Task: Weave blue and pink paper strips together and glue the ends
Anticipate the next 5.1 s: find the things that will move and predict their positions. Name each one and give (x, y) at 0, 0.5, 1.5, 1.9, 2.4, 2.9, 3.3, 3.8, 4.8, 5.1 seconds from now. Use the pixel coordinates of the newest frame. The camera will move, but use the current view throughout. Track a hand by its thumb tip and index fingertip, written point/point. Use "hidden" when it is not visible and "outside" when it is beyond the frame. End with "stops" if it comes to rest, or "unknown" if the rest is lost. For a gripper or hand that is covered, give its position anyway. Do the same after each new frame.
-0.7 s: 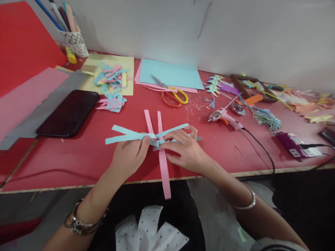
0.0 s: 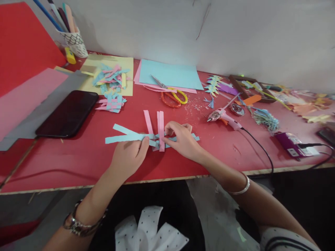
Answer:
blue and pink woven paper strips: (159, 141) (160, 141) (161, 138) (161, 138) (161, 138) (163, 138) (161, 137) (162, 137) (153, 128) (154, 127)
left hand: (147, 138)/(148, 148) (152, 141)/(153, 147) (150, 145)/(151, 139) (151, 145)/(152, 139) (151, 144)/(153, 140) (149, 146)/(153, 141) (148, 148)/(153, 141) (153, 150)/(159, 134) (141, 132)/(144, 118) (140, 143)/(153, 134)
right hand: (164, 138)/(166, 136) (162, 153)/(157, 137) (163, 151)/(161, 141) (165, 150)/(163, 140) (164, 148)/(163, 140) (199, 114)/(192, 102) (170, 153)/(164, 150) (170, 146)/(166, 143) (158, 127)/(160, 130) (160, 129)/(160, 130)

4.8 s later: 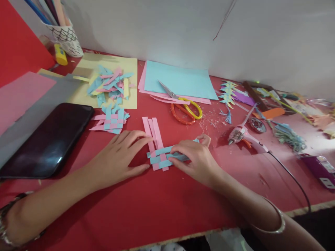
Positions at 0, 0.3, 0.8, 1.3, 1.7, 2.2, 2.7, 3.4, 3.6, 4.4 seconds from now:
left hand: (147, 161)/(151, 141) (146, 179)/(163, 164) (147, 186)/(162, 173) (150, 187)/(159, 171) (148, 185)/(156, 173) (144, 185)/(158, 173) (140, 185)/(158, 173) (140, 184)/(157, 172) (140, 185)/(157, 174) (151, 198)/(159, 173)
right hand: (170, 156)/(172, 157) (172, 159)/(171, 158) (182, 157)/(187, 162) (201, 147)/(200, 153) (171, 196)/(164, 191) (171, 171)/(165, 153) (168, 171)/(162, 152) (164, 171)/(159, 155) (164, 172)/(159, 155) (177, 162)/(176, 159)

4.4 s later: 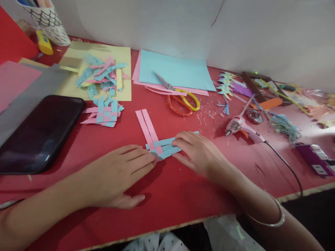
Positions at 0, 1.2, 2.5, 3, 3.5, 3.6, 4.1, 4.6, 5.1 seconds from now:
left hand: (148, 190)/(156, 165) (150, 195)/(162, 160) (149, 190)/(163, 161) (151, 195)/(162, 162) (149, 197)/(160, 163) (148, 197)/(160, 164) (149, 197)/(161, 164) (147, 195)/(158, 163) (144, 193)/(160, 163)
right hand: (174, 154)/(174, 151) (177, 143)/(176, 144) (184, 147)/(180, 150) (180, 150)/(179, 153) (175, 145)/(178, 151) (173, 146)/(177, 154) (174, 147)/(177, 155) (166, 150)/(170, 157) (168, 149)/(170, 157)

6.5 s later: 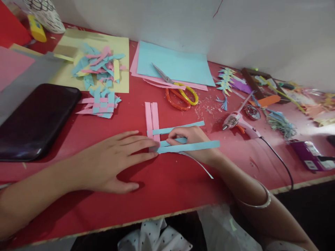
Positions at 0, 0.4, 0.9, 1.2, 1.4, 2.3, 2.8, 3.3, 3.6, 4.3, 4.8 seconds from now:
left hand: (139, 179)/(157, 156) (139, 181)/(157, 156) (140, 181)/(158, 156) (140, 182)/(157, 157) (140, 181)/(158, 157) (140, 181)/(157, 158) (140, 181)/(157, 156) (142, 184)/(158, 155) stops
right hand: (168, 141)/(170, 146) (203, 119)/(201, 122) (173, 135)/(169, 126) (173, 134)/(168, 131) (163, 137)/(164, 133) (173, 131)/(166, 132) (162, 132)/(165, 137) (162, 133)/(165, 140) (161, 135)/(166, 142) (161, 138)/(169, 144) (175, 135)/(179, 137)

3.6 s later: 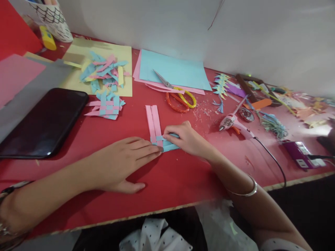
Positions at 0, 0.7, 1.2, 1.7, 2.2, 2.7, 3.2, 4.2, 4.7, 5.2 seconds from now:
left hand: (145, 181)/(160, 155) (144, 181)/(159, 153) (144, 182)/(159, 154) (143, 177)/(159, 154) stops
right hand: (163, 135)/(167, 142) (162, 138)/(170, 143) (176, 136)/(179, 137) (187, 132)/(187, 137) (191, 123)/(185, 125) (180, 126)/(179, 117) (173, 135)/(170, 126) (173, 135)/(169, 128) (172, 145)/(169, 133) (189, 123)/(187, 116)

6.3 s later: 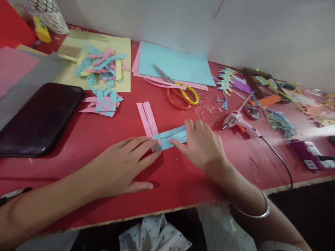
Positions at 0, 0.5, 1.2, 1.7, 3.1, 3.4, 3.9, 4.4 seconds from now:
left hand: (153, 182)/(159, 153) (155, 180)/(158, 153) (154, 178)/(158, 153) (151, 173)/(157, 154) (145, 163)/(154, 153) (143, 162)/(155, 152) (143, 162)/(156, 151) (143, 160)/(152, 144)
right hand: (171, 138)/(185, 128) (179, 137)/(174, 128) (183, 134)/(188, 140) (185, 127)/(189, 135) (182, 131)/(191, 138) (180, 132)/(186, 135) (183, 131)/(179, 129) (182, 127)/(180, 129)

